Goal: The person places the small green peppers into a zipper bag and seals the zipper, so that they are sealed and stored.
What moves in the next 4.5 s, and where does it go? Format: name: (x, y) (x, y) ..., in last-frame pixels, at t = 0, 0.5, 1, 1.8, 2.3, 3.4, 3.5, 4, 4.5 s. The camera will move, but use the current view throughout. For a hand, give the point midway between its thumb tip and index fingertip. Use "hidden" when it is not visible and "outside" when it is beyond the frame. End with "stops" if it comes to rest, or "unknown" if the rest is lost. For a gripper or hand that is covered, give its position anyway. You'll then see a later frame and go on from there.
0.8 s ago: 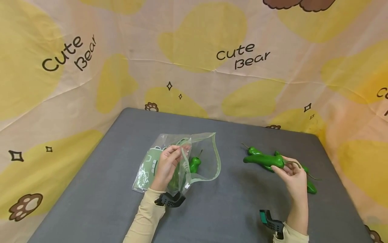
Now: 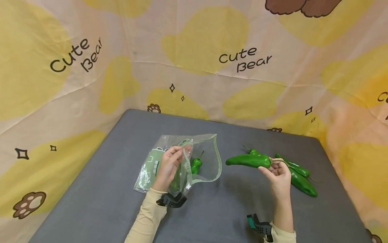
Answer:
green pepper: (249, 161) (234, 161) (222, 163) (209, 166) (206, 167) (203, 164) (203, 164) (202, 163) (200, 161)
right hand: (262, 164) (247, 165) (234, 167) (220, 170) (215, 170) (209, 162) (208, 161) (207, 160) (204, 159)

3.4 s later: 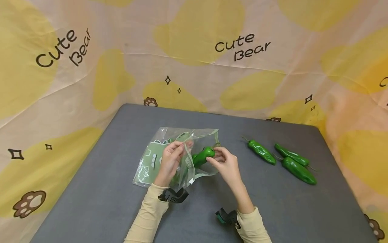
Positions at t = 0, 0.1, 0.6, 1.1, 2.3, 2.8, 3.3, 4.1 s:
green pepper: (202, 157) (202, 157) (200, 156) (199, 154) (190, 152) (190, 152) hidden hidden
right hand: (207, 155) (206, 154) (205, 153) (203, 152) (206, 154) (213, 156) (229, 149) (241, 145)

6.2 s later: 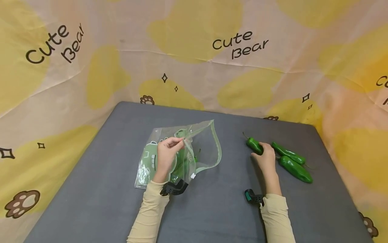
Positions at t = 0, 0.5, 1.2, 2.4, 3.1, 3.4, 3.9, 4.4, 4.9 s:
green pepper: (256, 146) (255, 147) (255, 148) (251, 150) (240, 153) (238, 153) (239, 153) (242, 149) (244, 145)
right hand: (254, 149) (255, 149) (256, 148) (252, 147) (240, 153) (239, 155) (239, 155) (243, 149) (246, 145)

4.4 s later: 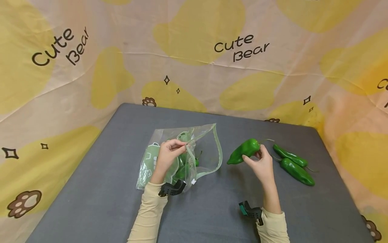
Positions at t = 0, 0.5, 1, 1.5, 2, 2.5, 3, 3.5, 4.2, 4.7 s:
green pepper: (244, 151) (246, 146) (245, 145) (246, 143) (239, 145) (230, 149) (228, 151) (225, 151) (224, 151) (220, 153)
right hand: (245, 151) (248, 147) (248, 148) (248, 145) (242, 147) (233, 151) (232, 151) (229, 153) (229, 155) (225, 156)

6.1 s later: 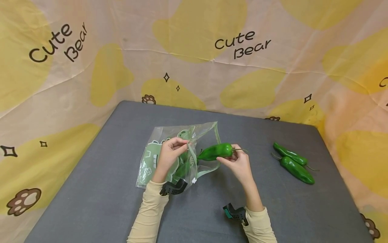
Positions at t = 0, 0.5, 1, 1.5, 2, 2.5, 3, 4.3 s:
green pepper: (215, 152) (215, 152) (213, 154) (210, 156) (207, 157) (206, 157) (203, 158) (196, 155)
right hand: (219, 154) (216, 155) (215, 155) (210, 156) (207, 156) (206, 154) (205, 158) (201, 158)

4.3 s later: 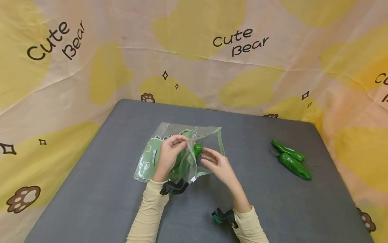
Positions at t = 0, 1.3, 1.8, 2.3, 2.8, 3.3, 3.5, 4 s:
right hand: (200, 154) (207, 155) (223, 150) (245, 142) (276, 145) (295, 153) (296, 156) (295, 162)

